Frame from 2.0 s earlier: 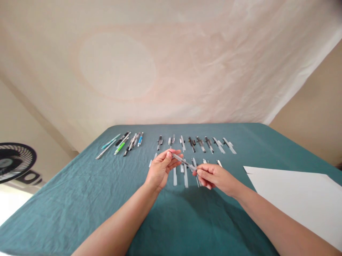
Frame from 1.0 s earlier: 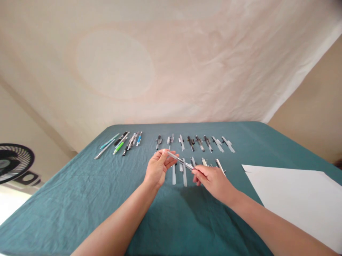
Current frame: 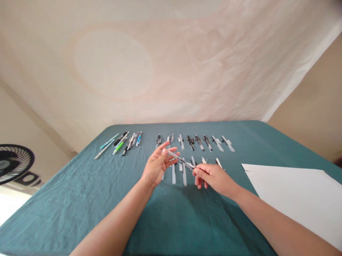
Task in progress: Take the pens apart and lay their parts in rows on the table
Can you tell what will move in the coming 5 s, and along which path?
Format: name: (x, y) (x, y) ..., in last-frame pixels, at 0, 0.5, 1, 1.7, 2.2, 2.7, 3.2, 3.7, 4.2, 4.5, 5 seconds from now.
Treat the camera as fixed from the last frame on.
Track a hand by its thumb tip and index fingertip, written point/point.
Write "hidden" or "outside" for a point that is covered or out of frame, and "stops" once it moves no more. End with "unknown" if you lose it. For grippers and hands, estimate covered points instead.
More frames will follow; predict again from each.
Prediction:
clear gray pen: (183, 161) (184, 162) (184, 162) (193, 158) (187, 165) (186, 166) (188, 162) (191, 164) (236, 167) (240, 169) (237, 168)
thin black ink refill: hidden hidden hidden (167, 150) (180, 161) (182, 163) (186, 161) (189, 162) hidden hidden hidden
left hand: (168, 151)/(170, 147) (169, 151)/(172, 152) (172, 155)/(173, 151) (157, 148)/(156, 149) (175, 156)/(175, 155) (171, 154)/(171, 153) (171, 155)/(171, 153) (169, 152)/(170, 154) (215, 163)/(213, 164) (237, 160)/(234, 160) (233, 163)/(230, 162)
right hand: (196, 171)/(195, 178) (196, 170)/(195, 178) (196, 171)/(194, 178) (200, 166)/(196, 172) (196, 171)/(194, 178) (195, 172)/(192, 179) (198, 168)/(194, 174) (201, 169)/(201, 177) (241, 172)/(245, 180) (244, 173)/(247, 177) (239, 170)/(241, 172)

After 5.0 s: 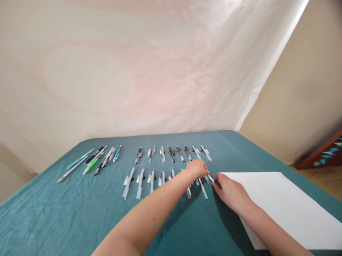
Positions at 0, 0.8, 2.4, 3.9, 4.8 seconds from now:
black pen: hidden hidden (97, 164) (151, 192) (150, 186)
left hand: (209, 174)/(207, 174) (205, 175)/(205, 171) (98, 171)/(97, 168) (157, 195)/(158, 193) (149, 180)/(151, 179)
right hand: (215, 182)/(217, 183) (214, 183)/(213, 179) (149, 242)/(161, 238) (162, 197)/(158, 196) (162, 193)/(160, 191)

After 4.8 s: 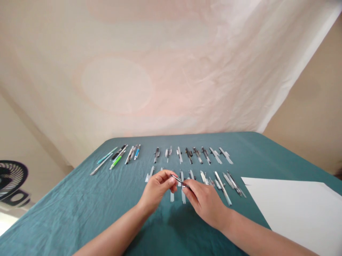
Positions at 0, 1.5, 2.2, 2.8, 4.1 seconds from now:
black pen: (182, 183) (187, 199) (186, 198) (187, 197) (190, 199)
left hand: (174, 178)/(175, 177) (175, 174)/(182, 173) (175, 175)/(179, 177) (175, 175)/(179, 177) (175, 174)/(178, 174)
right hand: (187, 192)/(183, 190) (187, 191)/(180, 202) (185, 191)/(180, 202) (185, 193)/(185, 200) (187, 187)/(183, 196)

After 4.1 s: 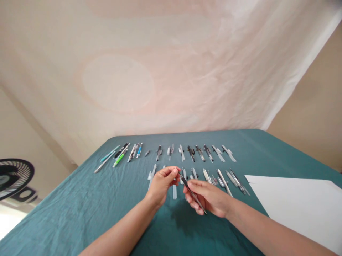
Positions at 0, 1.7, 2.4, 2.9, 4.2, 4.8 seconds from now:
black pen: (193, 196) (150, 155) (146, 157) stops
left hand: (178, 171)/(180, 171) (147, 147)/(147, 149) (145, 148)/(145, 148) (153, 151)/(153, 150) (125, 153)/(122, 153) (136, 152)/(136, 151)
right hand: (190, 184)/(186, 192) (151, 149)/(153, 150) (149, 152)/(151, 152) (189, 151)/(190, 155) (223, 155)/(223, 156) (223, 156)/(222, 157)

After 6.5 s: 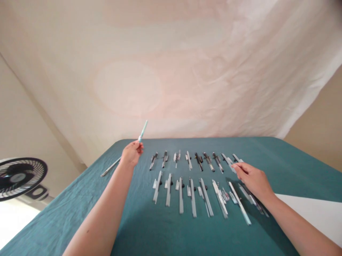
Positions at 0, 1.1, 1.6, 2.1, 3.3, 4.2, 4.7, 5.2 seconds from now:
teal pen: (142, 133) (209, 201) (203, 198) (204, 198) (203, 198) (207, 201) (206, 205) (209, 220)
white ink refill: hidden hidden hidden hidden hidden (195, 189) (193, 188) (189, 197)
left hand: (139, 142)/(142, 143) (187, 188)/(190, 188) (183, 183)/(188, 183) (186, 186)/(187, 182) (190, 188)/(192, 186) (170, 171)/(172, 170) (196, 192)/(198, 194) (188, 189)/(188, 194)
right hand: (236, 167)/(233, 168) (213, 197)/(211, 211) (212, 195)/(212, 209) (211, 195)/(210, 209) (210, 195)/(206, 206) (207, 200)/(205, 203) (205, 200)/(200, 204) (206, 202)/(201, 198)

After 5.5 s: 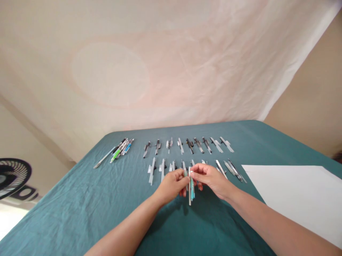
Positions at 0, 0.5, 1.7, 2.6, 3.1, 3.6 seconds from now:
teal pen: (192, 188) (194, 189) (137, 175) stops
white ink refill: (190, 187) (191, 189) (135, 176) stops
gray pen with black cap: (106, 157) (106, 157) (106, 157) (106, 157) (111, 150) (113, 144)
left hand: (191, 179)/(190, 184) (194, 182)/(194, 187) (140, 172)/(137, 168) (130, 163)/(128, 166) (117, 150)/(115, 151) (118, 146)/(115, 146)

